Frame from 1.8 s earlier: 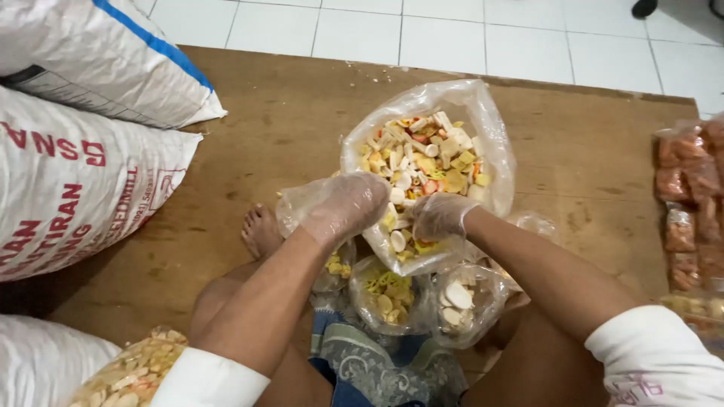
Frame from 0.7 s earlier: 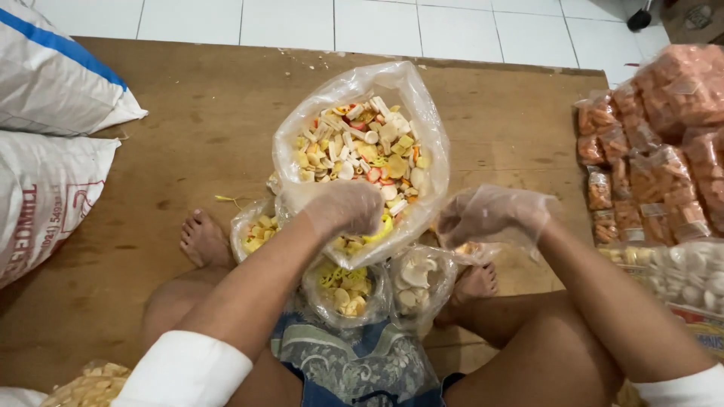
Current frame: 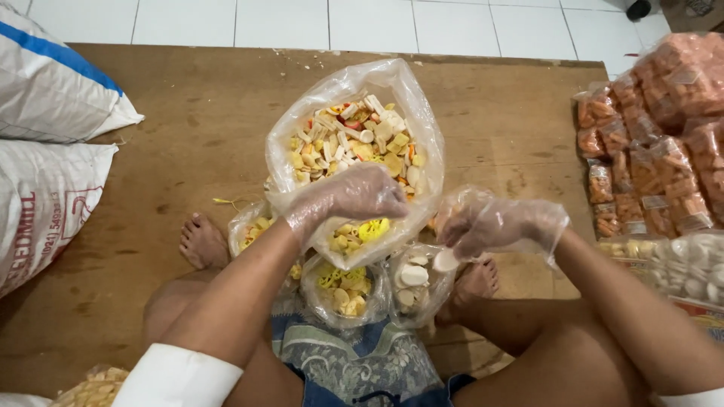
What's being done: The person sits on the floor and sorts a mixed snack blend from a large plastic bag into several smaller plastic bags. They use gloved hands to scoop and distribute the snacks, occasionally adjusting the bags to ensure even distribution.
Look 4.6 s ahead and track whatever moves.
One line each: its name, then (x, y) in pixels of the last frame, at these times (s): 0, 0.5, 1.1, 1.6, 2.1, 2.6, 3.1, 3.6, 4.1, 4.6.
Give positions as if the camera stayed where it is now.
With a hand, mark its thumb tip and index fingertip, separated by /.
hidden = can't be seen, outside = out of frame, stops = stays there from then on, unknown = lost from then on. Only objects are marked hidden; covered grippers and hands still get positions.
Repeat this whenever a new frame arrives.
left hand: (408, 214)/(397, 218) (363, 217)/(357, 227) (387, 171)/(381, 183) (407, 165)/(401, 168) (372, 177)/(369, 180) (383, 187)/(388, 191) (429, 183)/(427, 183) (378, 195)/(377, 192) (391, 159)/(388, 163) (434, 148)/(428, 142)
right hand: (456, 263)/(441, 249) (420, 235)/(405, 223) (410, 184)/(407, 167) (449, 186)/(440, 188) (502, 208)/(493, 187) (463, 188)/(460, 177) (439, 176)/(434, 160) (451, 184)/(445, 177) (433, 178)/(431, 158) (451, 174)/(455, 182)

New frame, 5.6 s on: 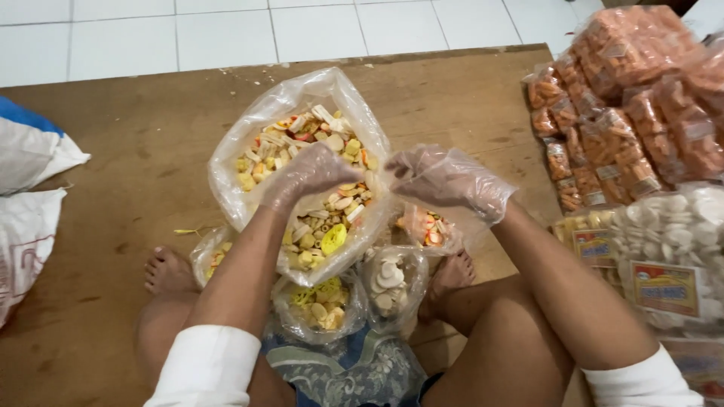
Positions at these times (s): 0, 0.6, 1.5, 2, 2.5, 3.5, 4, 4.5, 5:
yellow lattice cracker: (334, 239) (334, 239) (334, 239) (334, 239) (334, 239) (295, 212) (315, 316) stops
left hand: (363, 183)/(345, 186) (342, 176)/(350, 180) (346, 181)/(339, 185) (325, 215)/(329, 204) (234, 229)/(250, 219) (258, 237)/(251, 235) (253, 251)/(253, 243) (280, 233)/(279, 235) (270, 227)/(269, 246)
right hand: (391, 192)/(388, 176) (423, 200)/(421, 197) (411, 186)/(416, 178) (334, 223)/(325, 206) (319, 241)/(311, 228) (259, 227)/(267, 221) (290, 265)/(286, 251) (293, 264)/(290, 255) (285, 251)/(309, 245)

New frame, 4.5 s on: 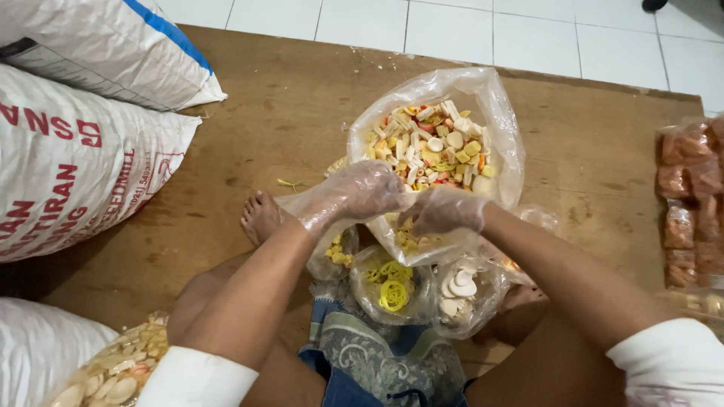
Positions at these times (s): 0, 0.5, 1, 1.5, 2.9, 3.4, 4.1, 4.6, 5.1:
left hand: (403, 207)/(395, 209) (402, 199)/(392, 215) (399, 165)/(395, 180) (334, 212)/(309, 216) (310, 242)/(283, 220) (374, 192)/(366, 169) (345, 205)/(323, 191) (341, 202)/(327, 197) (367, 212)/(346, 203)
right hand: (407, 239)/(401, 230) (401, 225)/(419, 227) (395, 186)/(388, 187) (406, 202)/(400, 197) (427, 227)/(422, 215) (394, 226)/(401, 214) (426, 217)/(421, 203) (410, 194)/(410, 186) (479, 233)/(472, 225)

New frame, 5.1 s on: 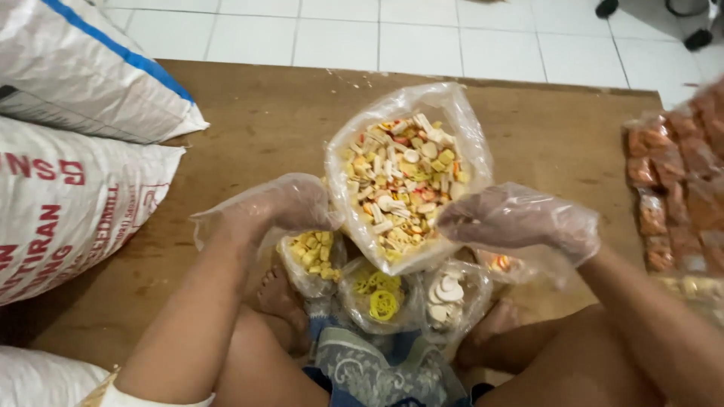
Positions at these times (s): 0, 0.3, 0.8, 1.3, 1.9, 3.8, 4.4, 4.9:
small plastic bag of yellow snack pieces: (311, 257) (311, 257) (308, 260) (288, 249) (289, 248) (296, 248) stops
small plastic bag of yellow lattice crackers: (380, 296) (380, 296) (380, 296) (380, 296) (380, 296) (366, 301) (372, 311) (377, 304)
left hand: (341, 230)/(322, 223) (349, 239)/(321, 235) (301, 261)/(286, 267) (258, 254)/(259, 257) (266, 259)/(265, 263) (349, 301)/(345, 282) (358, 310)/(360, 305) (357, 297)/(353, 285)
right hand: (445, 240)/(441, 233) (484, 306)/(471, 289) (331, 278)/(332, 261) (320, 251)/(330, 245) (312, 265)/(300, 234) (396, 311)/(402, 305) (388, 318)/(399, 294) (404, 299)/(408, 279)

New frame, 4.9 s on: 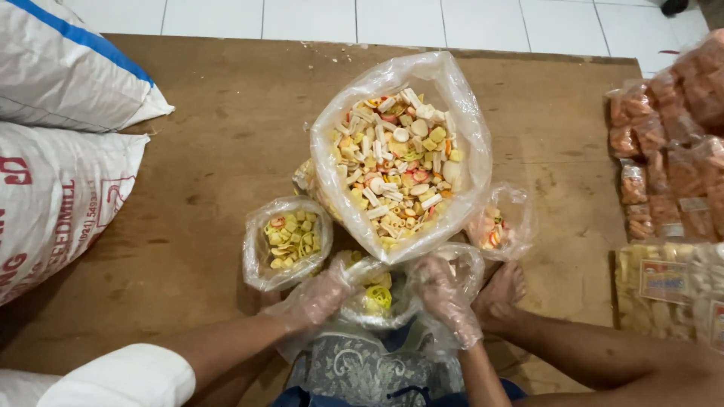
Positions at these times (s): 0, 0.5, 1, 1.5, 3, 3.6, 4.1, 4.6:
small plastic bag of yellow lattice crackers: (377, 294) (376, 286) (381, 292) (381, 292) (374, 284) (357, 293) (367, 293) (367, 293)
small plastic bag of white round crackers: (460, 269) (460, 269) (460, 269) (460, 269) (460, 273) (455, 268) (444, 279) (478, 295)
left hand: (356, 289)/(350, 276) (350, 319)/(339, 300) (378, 270)/(349, 264) (397, 206)/(395, 181) (409, 303)/(393, 277) (322, 319)/(339, 336) (463, 305)/(452, 315) (428, 276)/(444, 275)
right hand: (404, 286)/(407, 266) (417, 258)/(410, 244) (373, 232)/(367, 220) (395, 220)/(388, 204) (461, 258)/(445, 255) (392, 279)/(385, 260) (500, 271)/(516, 262) (521, 268)/(529, 259)

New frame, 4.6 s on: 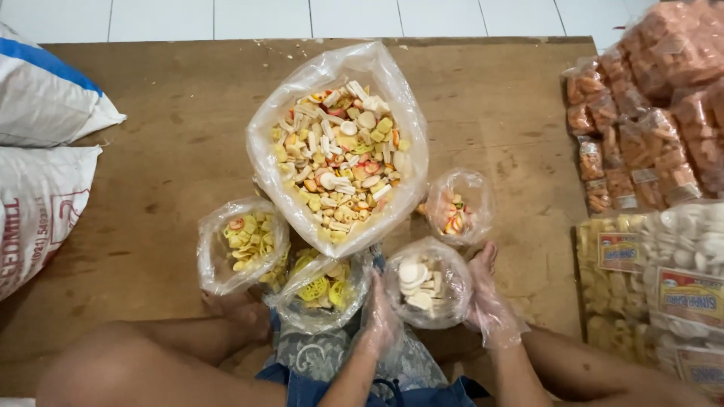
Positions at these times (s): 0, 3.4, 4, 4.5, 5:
small plastic bag of yellow snack pieces: (244, 243) (244, 243) (229, 238) (209, 238) (209, 238)
small plastic bag of yellow lattice crackers: (321, 288) (324, 290) (277, 286) stops
small plastic bag of white round crackers: (427, 284) (383, 281) (383, 281) (383, 281) (377, 288)
small plastic bag of orange-red crackers: (458, 208) (434, 223) stops
left hand: (369, 269)/(392, 267) (284, 280)/(282, 288) (237, 278)/(238, 288) (361, 278)/(349, 301) (314, 330)/(316, 349)
right hand: (462, 255)/(475, 245) (421, 249)/(420, 249) (405, 240)/(412, 245) (424, 246)/(425, 249) (419, 243)/(417, 244)

